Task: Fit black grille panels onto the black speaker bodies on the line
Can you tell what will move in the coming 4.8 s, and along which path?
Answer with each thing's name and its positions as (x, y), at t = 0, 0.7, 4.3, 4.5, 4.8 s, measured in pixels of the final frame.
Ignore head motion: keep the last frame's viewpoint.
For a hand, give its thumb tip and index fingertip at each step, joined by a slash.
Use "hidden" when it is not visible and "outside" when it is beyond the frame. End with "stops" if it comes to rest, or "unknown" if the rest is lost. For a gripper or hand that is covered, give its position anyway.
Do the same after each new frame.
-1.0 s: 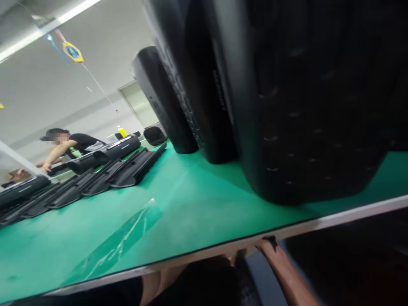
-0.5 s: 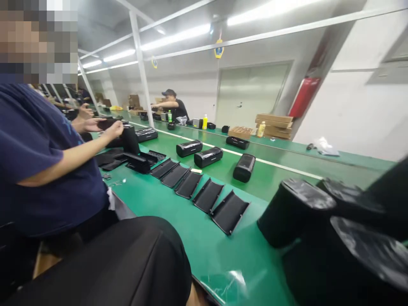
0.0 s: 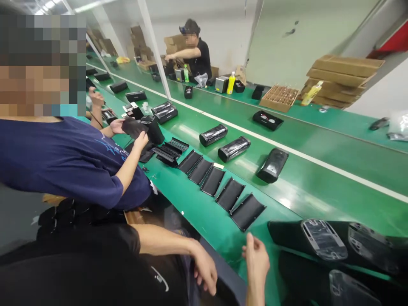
black curved grille panel: (247, 212) (251, 211) (224, 181) (209, 185) (203, 185)
right hand: (246, 234)/(245, 242) (254, 227)/(256, 234) unknown

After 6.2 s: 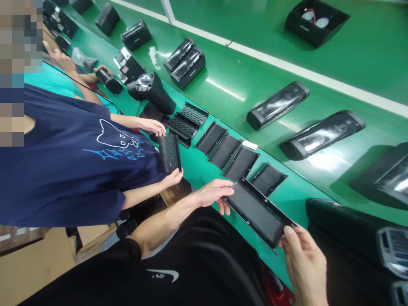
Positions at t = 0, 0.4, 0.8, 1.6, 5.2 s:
black curved grille panel: (258, 212) (261, 213) (261, 212) (261, 212) (244, 206)
left hand: (238, 194)/(235, 196) (241, 196)/(237, 195) (240, 198)/(241, 197) (239, 199)/(238, 197) (243, 203)/(261, 200)
right hand: (285, 227)/(286, 227) (288, 224)/(289, 226) (287, 223)/(290, 225) (286, 222)/(291, 224) (261, 209)/(319, 190)

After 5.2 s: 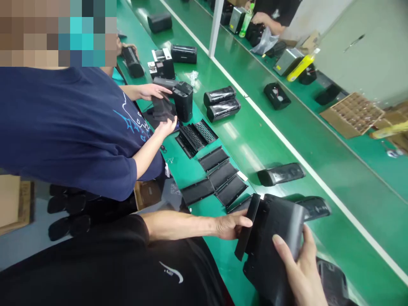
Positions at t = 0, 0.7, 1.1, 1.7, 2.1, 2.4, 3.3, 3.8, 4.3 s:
black curved grille panel: (247, 226) (244, 237) (247, 213) (233, 259) (236, 261) (262, 258) (232, 287) (234, 293) (231, 283)
black speaker body: (274, 248) (264, 239) (262, 219) (249, 257) (250, 260) (260, 252) (242, 274) (245, 280) (241, 272)
left hand: (248, 224)/(262, 224) (253, 225)/(267, 216) (256, 212)/(253, 200) (236, 223)/(253, 209) (243, 220)/(245, 212) (258, 226)/(262, 209) (226, 254)/(232, 231) (228, 253)/(234, 234) (231, 258)/(235, 232)
right hand: (277, 230)/(304, 225) (265, 219)/(289, 215) (245, 238)/(283, 248) (255, 297)/(266, 279) (261, 285)/(269, 274) (273, 280)/(249, 257) (263, 301)/(265, 285) outside/(265, 290) (258, 299)/(264, 285)

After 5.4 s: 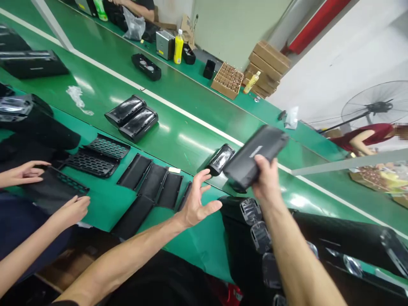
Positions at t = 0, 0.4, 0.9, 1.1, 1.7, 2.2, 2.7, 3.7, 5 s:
black curved grille panel: (186, 197) (186, 197) (186, 197) (186, 197) (186, 197) (192, 204) (194, 225) (191, 244) (192, 246)
black speaker body: hidden hidden hidden hidden (205, 248) (205, 257) (211, 238) stops
left hand: (220, 203)/(208, 172) (172, 191)/(168, 192) (178, 198)/(175, 197) (167, 200)/(166, 199) (179, 195)/(177, 197) (191, 195)/(189, 195) (185, 205)/(182, 204) (175, 223)/(171, 227) (169, 238)/(170, 222)

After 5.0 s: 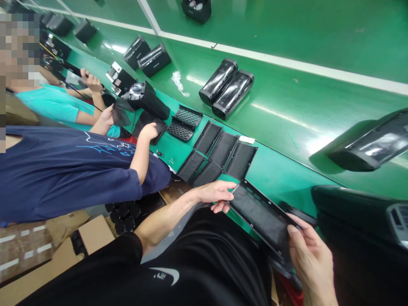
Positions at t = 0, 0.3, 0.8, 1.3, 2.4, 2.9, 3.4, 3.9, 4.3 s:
black curved grille panel: (263, 218) (262, 217) (262, 218) (262, 218) (259, 203) (261, 208) (256, 208) (257, 201) (258, 200)
black speaker body: (296, 223) (296, 223) (296, 223) (296, 223) (288, 241) (309, 251) (290, 299) stops
left hand: (237, 199)/(238, 187) (235, 199)/(241, 191) (238, 197)/(237, 196) (240, 195)/(235, 197) (130, 116)/(137, 133) (160, 123)/(166, 127) (244, 218)/(255, 203) (241, 231)/(258, 217) (242, 232)/(260, 218)
right hand: (287, 224)/(287, 215) (288, 224)/(287, 216) (286, 225)/(287, 214) (287, 224)/(287, 215) (262, 241)/(292, 242) (300, 236)/(329, 237) (266, 265)/(289, 249) (238, 235)/(247, 215) (241, 235)/(250, 213)

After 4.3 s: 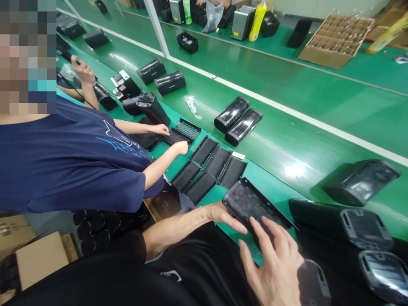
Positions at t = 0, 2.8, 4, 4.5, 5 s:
black curved grille panel: (256, 209) (250, 248) (250, 250) (272, 248) (247, 268)
black speaker body: (309, 281) (259, 232) (262, 240) (292, 252) (261, 254)
left hand: (248, 237)/(259, 224) (252, 223)/(266, 217) (239, 219)/(246, 196) (254, 223)/(262, 197) (230, 230)/(242, 204)
right hand: (244, 240)/(252, 220) (263, 230)/(293, 213) (287, 272)/(303, 255) (271, 257)/(309, 231) (284, 293)/(297, 269)

